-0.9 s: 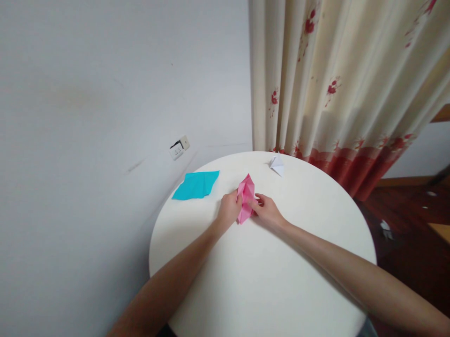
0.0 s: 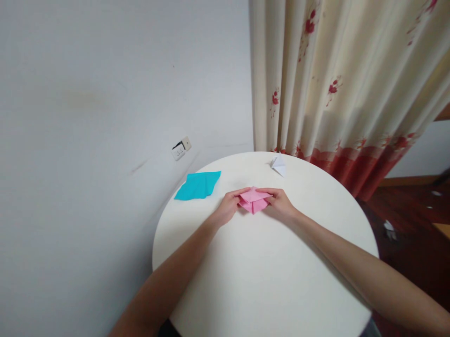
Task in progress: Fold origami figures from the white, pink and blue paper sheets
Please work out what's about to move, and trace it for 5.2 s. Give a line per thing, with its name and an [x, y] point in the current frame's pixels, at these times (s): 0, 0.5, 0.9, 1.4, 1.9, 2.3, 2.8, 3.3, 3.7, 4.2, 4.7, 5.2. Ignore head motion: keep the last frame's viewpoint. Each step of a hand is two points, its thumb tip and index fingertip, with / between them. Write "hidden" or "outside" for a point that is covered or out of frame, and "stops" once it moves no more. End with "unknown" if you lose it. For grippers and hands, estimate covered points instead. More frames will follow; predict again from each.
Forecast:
pink origami paper: [253, 198] [255, 199] [255, 196] [255, 193] [256, 208] [256, 211] [254, 211] [257, 207] [252, 196] [255, 201] [252, 206] [252, 202]
left hand: [246, 200]/[252, 188] [249, 201]/[251, 190] [254, 200]/[243, 181] [250, 197]/[250, 190] [254, 201]/[255, 200] [256, 200]/[256, 201] [255, 197]/[255, 200] [253, 198]/[255, 201] [249, 194]/[247, 189] [254, 203]/[252, 201] [256, 202]/[254, 202] [256, 199]/[254, 196]
right hand: [264, 198]/[256, 192] [266, 201]/[257, 186] [262, 195]/[262, 185] [260, 197]/[264, 201] [258, 199]/[262, 204] [257, 200]/[259, 204] [258, 197]/[259, 202] [260, 195]/[261, 194] [261, 199]/[264, 198] [259, 199]/[260, 194] [256, 201]/[262, 206] [255, 200]/[258, 204]

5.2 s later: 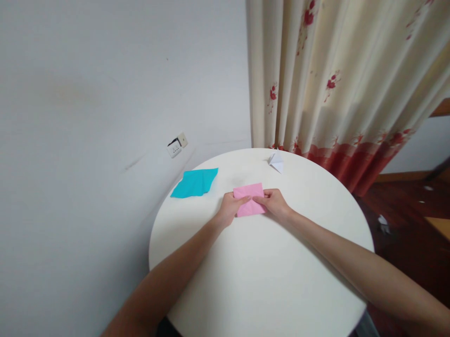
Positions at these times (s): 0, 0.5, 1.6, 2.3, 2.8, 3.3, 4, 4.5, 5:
pink origami paper: [250, 199] [249, 198] [249, 210] [250, 211] [248, 207] [254, 191] [247, 196] stops
left hand: [253, 197]/[251, 193] [252, 195]/[249, 192] [253, 201]/[251, 202] [251, 192]/[252, 202] [248, 192]/[255, 196] [247, 195]/[248, 181] [245, 187]/[251, 185] [243, 185]/[247, 183] [240, 187]/[238, 176]
right hand: [252, 198]/[255, 202] [252, 198]/[254, 198] [253, 201]/[257, 207] [253, 198]/[259, 207] [257, 195]/[257, 204] [265, 185]/[262, 193] [258, 189]/[258, 199] [262, 185]/[257, 185] [256, 192]/[260, 202]

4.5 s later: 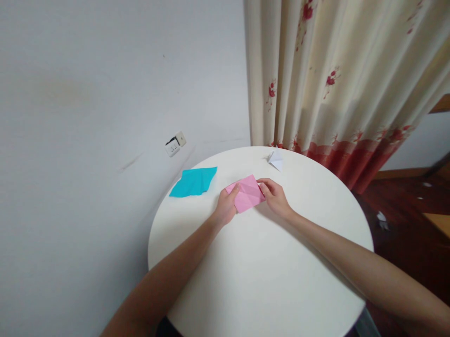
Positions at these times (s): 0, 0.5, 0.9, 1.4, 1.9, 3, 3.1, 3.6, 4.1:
pink origami paper: [245, 193] [244, 195] [245, 203] [249, 202] [249, 201] [251, 211] [251, 210] [249, 218] [249, 220]
left hand: [241, 184]/[245, 182] [238, 185]/[237, 174] [246, 191]/[245, 197] [248, 191]/[248, 197] [248, 190]/[247, 194] [247, 208]/[244, 211] [249, 210]/[243, 214] [252, 202]/[252, 205] [253, 200]/[252, 204]
right hand: [261, 183]/[256, 184] [255, 191]/[259, 201] [255, 192]/[258, 196] [254, 192]/[258, 197] [251, 196]/[251, 194] [249, 212]/[251, 211] [249, 211]/[252, 210] [249, 212]/[254, 215] [248, 213]/[253, 217]

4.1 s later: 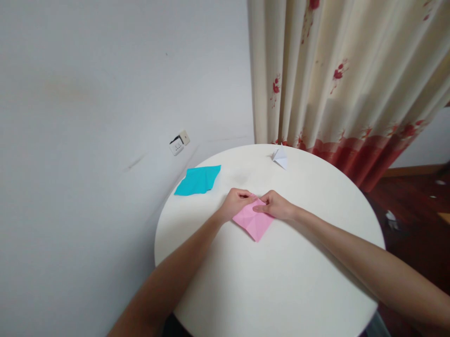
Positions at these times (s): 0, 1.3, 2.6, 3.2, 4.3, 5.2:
pink origami paper: [254, 218] [247, 196] [257, 188] [256, 189] [261, 201] [258, 203]
left hand: [259, 198]/[257, 202] [243, 183]/[241, 187] [247, 186]/[249, 189] [247, 186]/[248, 184] [256, 193]/[256, 199] [250, 191]/[252, 187]
right hand: [254, 211]/[258, 215] [261, 186]/[259, 191] [271, 183]/[265, 181] [270, 183]/[266, 182] [262, 195]/[263, 195] [262, 195]/[261, 197]

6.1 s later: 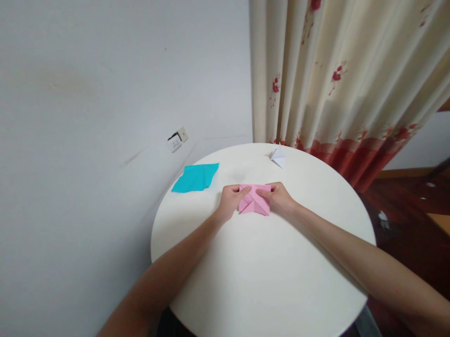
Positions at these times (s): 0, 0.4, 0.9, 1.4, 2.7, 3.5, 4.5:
pink origami paper: [254, 199] [256, 199] [258, 203] [260, 203] [251, 187] [254, 201] [249, 205]
left hand: [251, 188]/[250, 193] [253, 189]/[251, 195] [244, 182]/[241, 190] [255, 197]/[254, 188] [246, 187]/[244, 182] [255, 196]/[255, 200] [249, 187]/[254, 187]
right hand: [256, 191]/[259, 197] [255, 192]/[255, 194] [255, 198]/[255, 196] [255, 199]/[257, 197] [262, 187]/[260, 183] [257, 188]/[259, 187] [251, 197]/[259, 206]

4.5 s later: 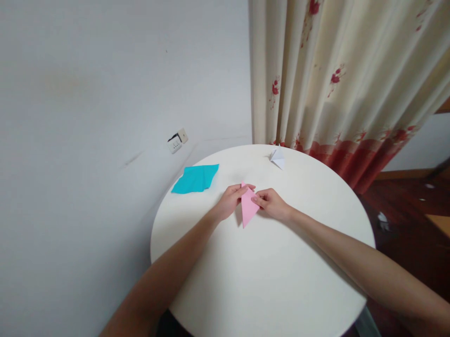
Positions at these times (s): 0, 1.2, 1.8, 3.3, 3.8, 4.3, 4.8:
pink origami paper: [248, 206] [246, 206] [252, 193] stops
left hand: [248, 188]/[254, 188] [240, 181]/[244, 185] [253, 193]/[247, 206] [252, 190]/[257, 196] [251, 190]/[256, 197] [253, 189]/[258, 194] [253, 191]/[252, 185]
right hand: [251, 198]/[258, 207] [249, 200]/[260, 208] [257, 188]/[265, 199] [259, 187]/[262, 195] [259, 187]/[260, 194] [258, 188]/[259, 195] [257, 190]/[263, 189]

